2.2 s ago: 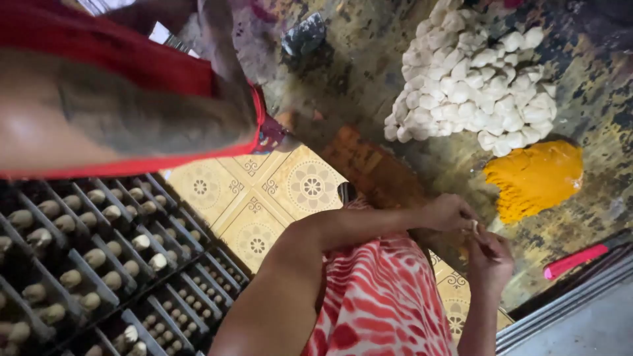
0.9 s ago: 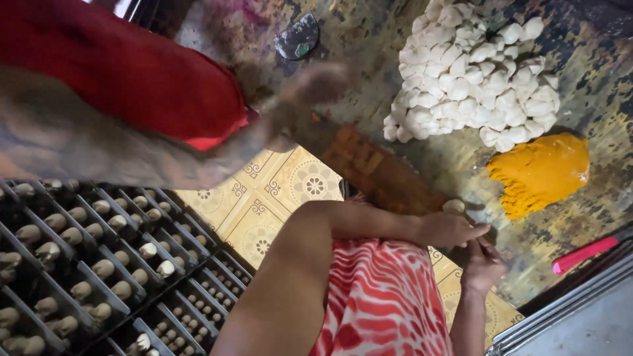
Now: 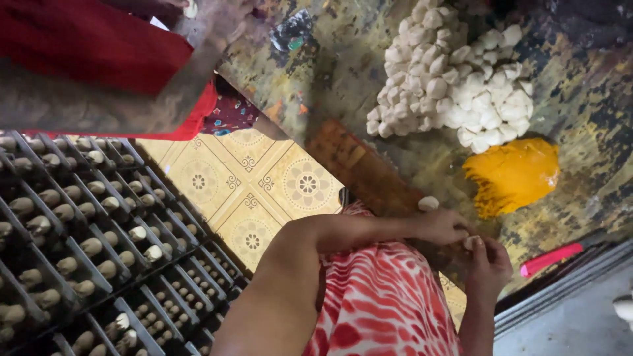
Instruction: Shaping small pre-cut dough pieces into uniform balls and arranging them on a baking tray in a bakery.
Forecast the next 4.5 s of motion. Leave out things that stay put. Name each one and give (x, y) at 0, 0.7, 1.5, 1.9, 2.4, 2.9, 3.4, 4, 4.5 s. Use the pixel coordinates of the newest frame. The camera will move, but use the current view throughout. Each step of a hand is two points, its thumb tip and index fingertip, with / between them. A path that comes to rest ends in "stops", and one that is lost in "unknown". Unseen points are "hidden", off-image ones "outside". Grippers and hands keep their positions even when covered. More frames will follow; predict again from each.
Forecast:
white dough piece: (472, 242) (436, 198) (451, 212) outside outside outside outside stops
white dough piece: (428, 204) (428, 204) (428, 204) (429, 203) (430, 203) (405, 197) (422, 188) (442, 207) (451, 200)
left hand: (466, 232)/(477, 237) (425, 195)/(439, 186) (440, 219)/(444, 204) (463, 206)/(475, 189) (428, 204)/(434, 198) (409, 203)/(411, 194) (422, 195)/(426, 184) (444, 212)/(441, 204) (450, 200)/(449, 195)
right hand: (480, 241)/(478, 242) (433, 199)/(435, 195) (461, 217)/(475, 209) outside (626, 336)/(631, 333) (510, 195)/(535, 186) (516, 193)/(522, 193) (500, 219)/(495, 219) (460, 225)/(458, 216)

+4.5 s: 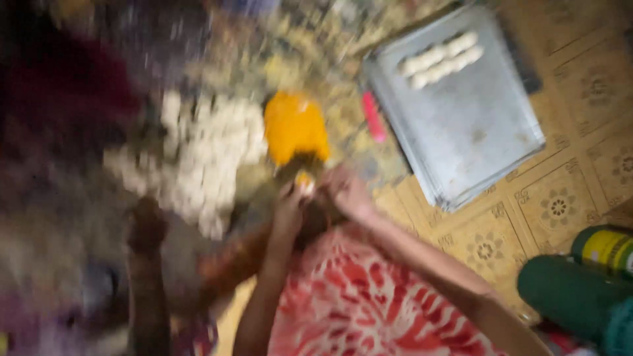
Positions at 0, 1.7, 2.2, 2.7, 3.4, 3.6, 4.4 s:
white dough piece: (305, 184) (331, 179) (434, 84) hidden hidden hidden hidden
white dough piece: hidden hidden hidden hidden (285, 212) (299, 216) (309, 177)
left hand: (304, 185)/(302, 181) (328, 184)/(319, 167) (364, 158)/(358, 150) (270, 145)/(268, 141) (287, 211)/(284, 204) (305, 219)/(298, 209) (314, 181)/(307, 174)
right hand: (322, 192)/(314, 191) (334, 176)/(333, 169) (445, 98)/(445, 102) (437, 76)/(435, 76) (300, 158)/(298, 149) (290, 155)/(297, 157) (315, 179)/(312, 173)

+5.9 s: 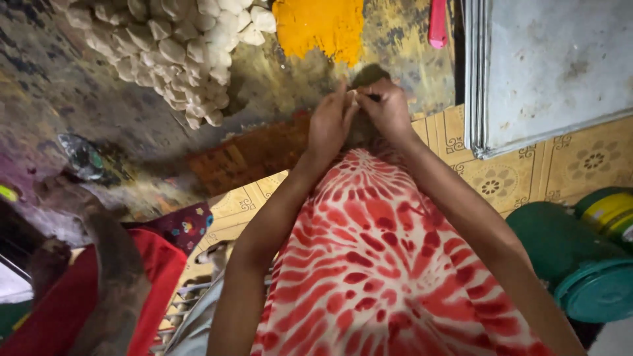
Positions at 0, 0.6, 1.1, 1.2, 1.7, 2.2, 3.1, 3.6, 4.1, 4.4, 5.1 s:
white dough piece: (353, 97) (486, 28) hidden hidden hidden hidden hidden hidden hidden hidden hidden
white dough piece: hidden hidden hidden hidden (278, 60) (299, 129) (324, 98) (332, 96) (358, 103) (359, 96) (467, 55)
left hand: (356, 104)/(343, 78) (403, 73)/(396, 59) (360, 81)/(354, 71) (339, 83)/(331, 76) (274, 62)/(269, 62) (297, 129)/(298, 123) (326, 104)/(323, 89) (337, 98)/(334, 87) (355, 104)/(355, 95) (367, 112)/(357, 82) (393, 88)/(389, 71)
right hand: (356, 97)/(358, 91) (483, 34)/(488, 30) unknown

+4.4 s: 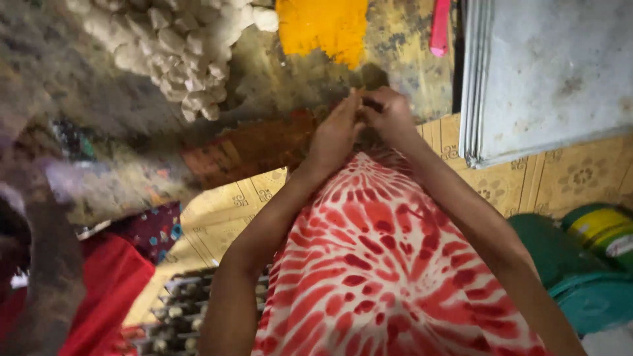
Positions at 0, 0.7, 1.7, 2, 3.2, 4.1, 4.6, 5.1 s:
white dough piece: (358, 104) (464, 71) (533, 46) stops
white dough piece: (265, 19) (265, 19) (301, 129) (309, 123) (338, 103) (360, 112) (355, 107) (544, 76)
left hand: (365, 121)/(356, 91) (392, 99)/(389, 81) (290, 133)/(294, 129) (306, 127)/(304, 123) (345, 111)/(338, 95) (362, 113)/(367, 98) (356, 107)/(352, 78) (429, 106)/(429, 90)
right hand: (358, 108)/(358, 98) (474, 74)/(478, 57) (331, 29)/(327, 3) (329, 37)/(332, 41) (341, 116)/(336, 101) (364, 111)/(364, 105) (370, 103)/(373, 86) (550, 71)/(541, 77)

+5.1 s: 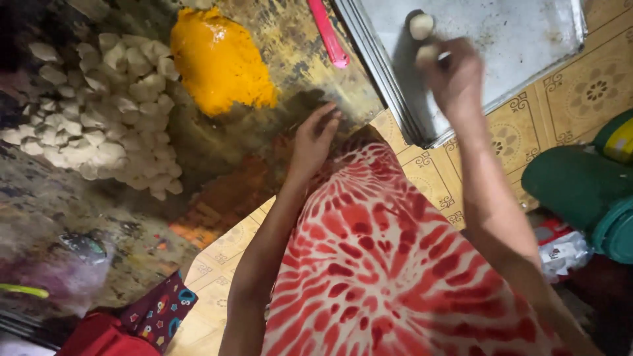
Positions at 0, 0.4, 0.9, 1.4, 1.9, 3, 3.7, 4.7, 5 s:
white dough piece: hidden hidden (193, 196) (252, 171) (250, 133) (290, 139) (290, 135) hidden hidden
left hand: (334, 122)/(333, 105) (243, 165)/(247, 157) (196, 197)/(194, 201) (253, 172)/(252, 167) (251, 136)/(249, 127) (287, 140)/(288, 130) (293, 141)/(272, 125) (270, 161)/(271, 150) (141, 164)/(125, 162)
right hand: (425, 54)/(421, 61) (387, 88)/(398, 68) (249, 129)/(245, 120) (240, 94)/(239, 95) (268, 158)/(244, 144) (293, 144)/(293, 139) (292, 136)/(290, 129) unknown

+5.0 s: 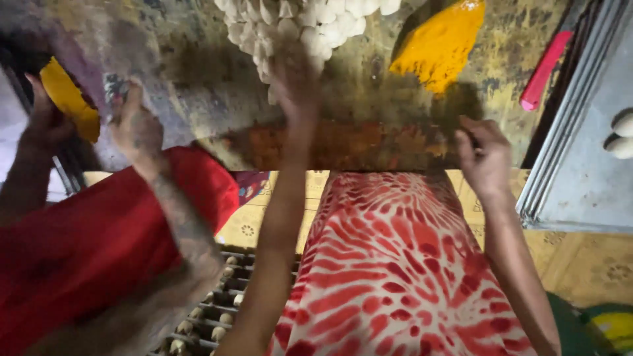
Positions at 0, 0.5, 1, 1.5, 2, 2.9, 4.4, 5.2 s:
white dough piece: hidden (369, 114) (400, 124) (417, 120) (424, 123) (438, 124) hidden hidden
left hand: (307, 61)/(298, 49) (368, 121)/(366, 105) (401, 125)/(398, 125) (420, 128)/(417, 112) (426, 131)/(425, 118) (436, 136)/(440, 112) (289, 93)/(291, 85) (391, 141)/(387, 142)
right hand: (461, 130)/(462, 119) (444, 72)/(450, 47) (430, 98)/(429, 105) (433, 120)/(432, 110) (432, 138)/(430, 123) (435, 129)/(439, 121) (473, 137)/(476, 126) (417, 93)/(424, 97)

